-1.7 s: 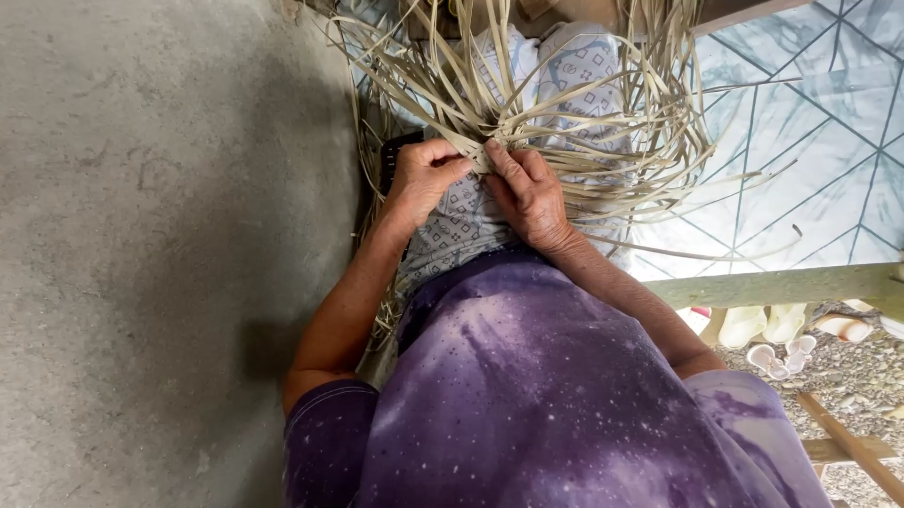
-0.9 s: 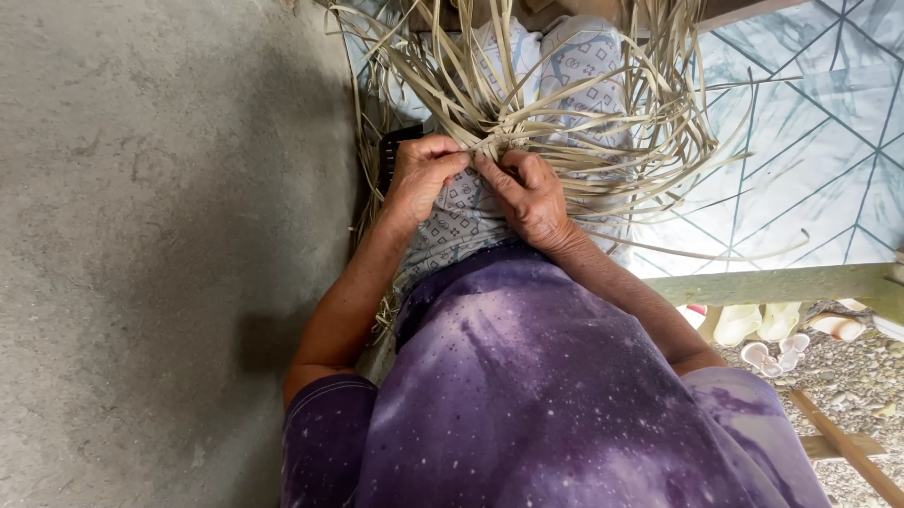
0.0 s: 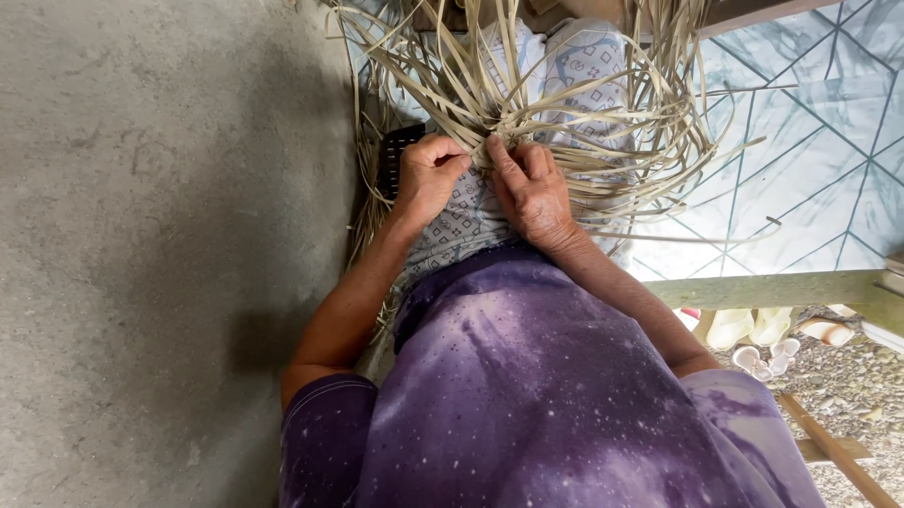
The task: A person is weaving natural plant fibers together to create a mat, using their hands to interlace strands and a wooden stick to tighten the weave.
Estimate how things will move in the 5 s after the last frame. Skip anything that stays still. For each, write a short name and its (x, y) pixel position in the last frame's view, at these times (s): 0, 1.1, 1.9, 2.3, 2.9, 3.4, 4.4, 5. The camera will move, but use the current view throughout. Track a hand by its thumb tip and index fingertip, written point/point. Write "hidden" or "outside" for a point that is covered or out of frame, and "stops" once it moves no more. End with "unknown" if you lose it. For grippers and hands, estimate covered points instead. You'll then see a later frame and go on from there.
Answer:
partly woven plant fiber mat with loose strands: (489, 143) (498, 157) stops
left hand: (469, 163)/(468, 154) (483, 165)/(480, 166) (492, 167)/(489, 158) (488, 165)/(485, 157) (491, 163)/(483, 158) (495, 168)/(483, 167) (486, 160)/(486, 175) (496, 160)/(491, 160)
right hand: (494, 169)/(486, 137) (483, 195)/(488, 194) (501, 183)/(508, 178) (504, 200)/(502, 202) (489, 147)/(476, 149) (490, 148)/(511, 157) (483, 184)/(519, 197) (509, 178)/(507, 159)

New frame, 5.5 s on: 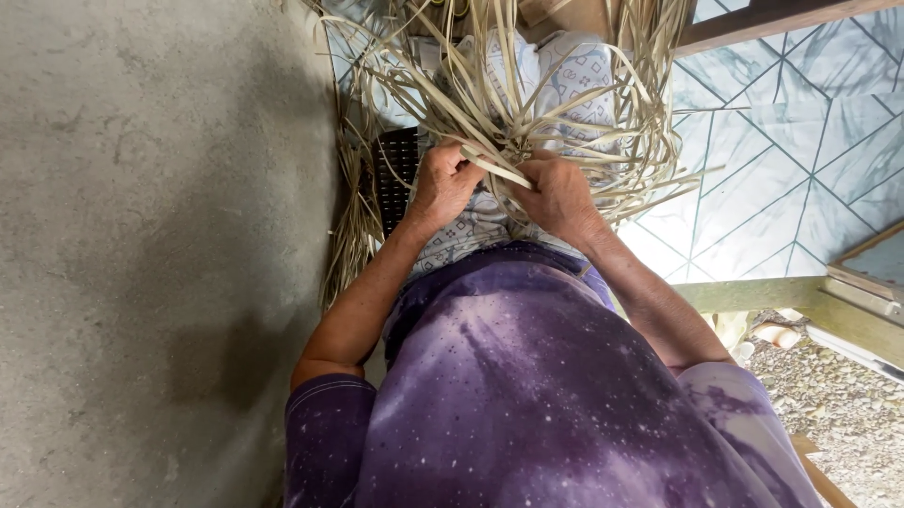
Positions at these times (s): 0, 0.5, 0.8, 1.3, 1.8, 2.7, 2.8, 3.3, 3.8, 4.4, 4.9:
right hand: (509, 188)/(514, 180) (500, 192)/(507, 187) (505, 197)/(509, 196) (503, 139)/(490, 136) (490, 134)/(475, 112) (484, 192)/(482, 182) (498, 175)/(504, 170) (505, 190)/(515, 190) (507, 200)/(504, 198) (513, 145)/(503, 135) (524, 150)/(511, 143)

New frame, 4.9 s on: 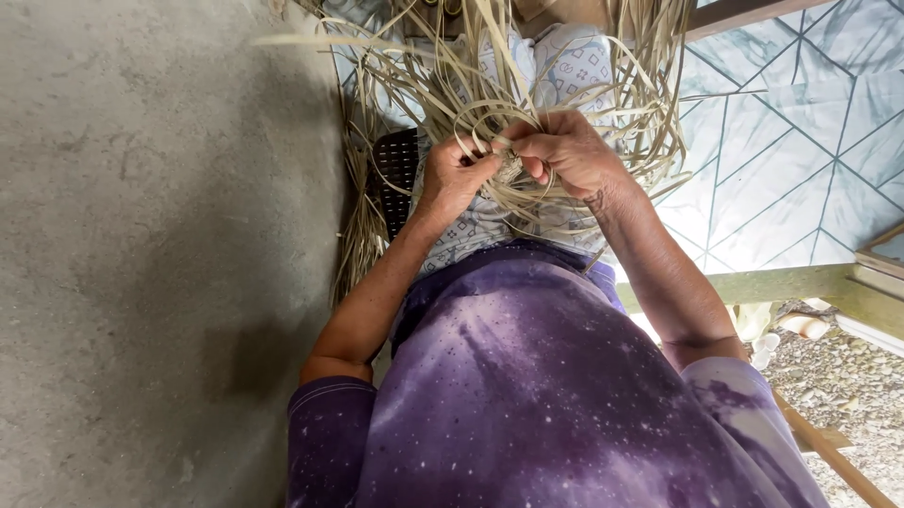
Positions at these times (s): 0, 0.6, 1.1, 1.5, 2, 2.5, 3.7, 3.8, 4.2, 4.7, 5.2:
partly woven plant fiber mat with loose strands: (506, 162) (503, 165) (503, 162) (503, 161) (507, 162) (495, 138) (493, 146) stops
left hand: (497, 163)/(494, 156) (496, 171)/(485, 162) (491, 165)/(483, 167) (497, 154)/(493, 161) (509, 151)/(502, 159) (481, 136)/(480, 144) (461, 128)/(456, 152) (453, 116)/(447, 126) (449, 114)/(448, 122) (487, 143)/(480, 141) (487, 139)/(482, 124)
right hand: (520, 147)/(506, 141) (507, 142)/(495, 135) (517, 135)/(515, 128) (515, 150)/(523, 146) (522, 175)/(547, 103) (492, 187)/(507, 176) (505, 191)/(512, 197) (504, 191)/(512, 199) (499, 192)/(510, 197) (498, 193)/(509, 198) (507, 185)/(518, 185)

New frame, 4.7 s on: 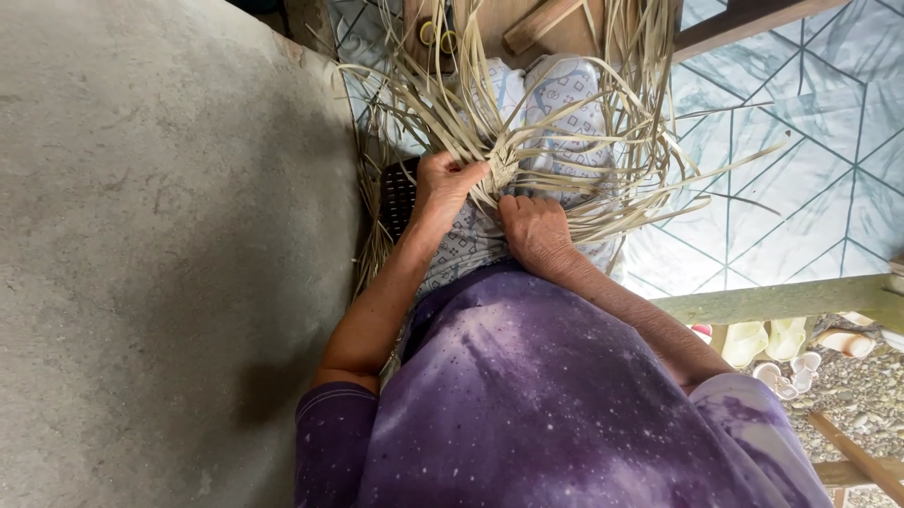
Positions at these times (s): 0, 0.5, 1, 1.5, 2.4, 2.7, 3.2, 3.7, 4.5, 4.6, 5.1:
partly woven plant fiber mat with loose strands: (496, 168) (496, 169) (494, 168) (492, 168) (490, 168) (488, 170) (490, 166) (485, 170) (476, 181) (476, 182) (490, 169)
left hand: (487, 166)/(481, 165) (487, 162)/(481, 148) (492, 164)/(481, 154) (490, 177)/(479, 167) (467, 192)/(449, 219) (446, 169)/(437, 170) (474, 179)/(470, 192) (466, 184)/(462, 180) (468, 181)/(464, 182) (468, 181)/(463, 184) (475, 177)/(478, 172)
right hand: (502, 212)/(512, 216) (509, 203)/(518, 203) (479, 141)/(482, 134) (471, 152)/(481, 150) (490, 193)/(509, 185) (488, 192)/(506, 185) (487, 193)/(500, 186) (484, 193)/(500, 185) (447, 168)/(443, 164) (450, 172)/(448, 164) (479, 210)/(492, 212)

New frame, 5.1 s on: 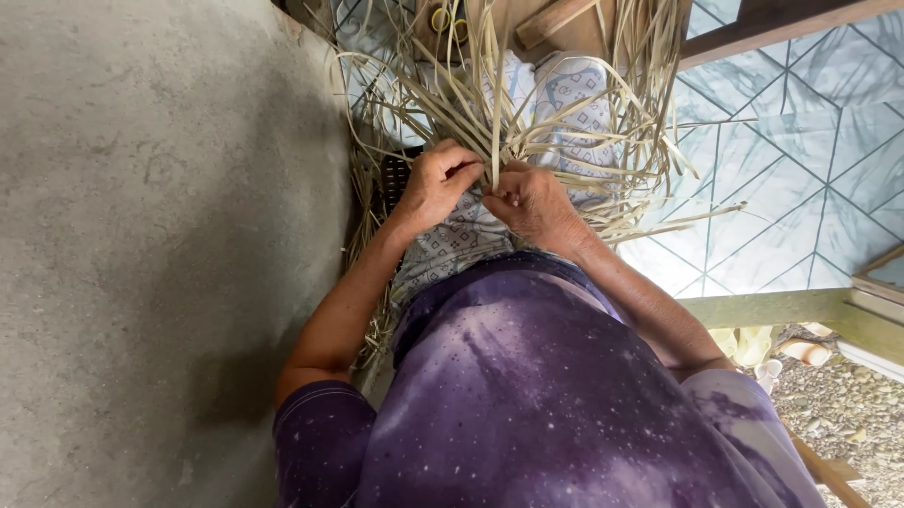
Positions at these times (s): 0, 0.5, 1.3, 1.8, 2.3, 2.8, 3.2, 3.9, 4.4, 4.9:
partly woven plant fiber mat with loose strands: (499, 161) (504, 164) (504, 170) stops
left hand: (481, 169)/(485, 164) (484, 167)/(485, 172) (485, 172)/(486, 166) (486, 175)/(482, 171) (491, 172)/(490, 177) (492, 169)/(487, 174) (492, 175)/(492, 172) (495, 182)/(493, 173) (495, 167)/(493, 171) (491, 155)/(494, 173)
right hand: (486, 202)/(499, 204) (502, 191)/(506, 194) (503, 205)/(502, 209) (498, 166)/(479, 154) (480, 155)/(474, 152) (511, 197)/(510, 176) (502, 195)/(509, 207) (513, 165)/(500, 155) (499, 156)/(491, 139) (494, 184)/(499, 182)

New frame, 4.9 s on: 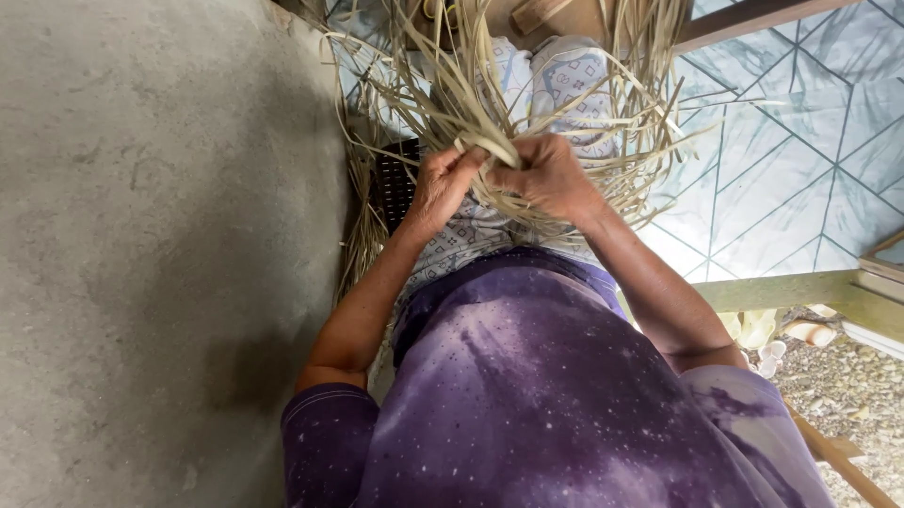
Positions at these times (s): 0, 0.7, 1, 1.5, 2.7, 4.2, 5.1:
partly woven plant fiber mat with loose strands: (494, 169) (502, 169) (501, 170) (502, 171) (497, 176) (485, 176) (477, 187)
left hand: (483, 152)/(487, 170) (494, 169)/(480, 171) (491, 167)/(478, 174) (492, 166)/(495, 159) (486, 174)/(474, 175) (373, 27)/(375, 21) (455, 125)/(455, 124)
right hand: (487, 182)/(493, 179) (504, 177)/(514, 191) (500, 192)/(507, 192) (511, 159)/(503, 152) (503, 165)/(506, 161) (488, 220)/(509, 222) (492, 214)/(494, 216)

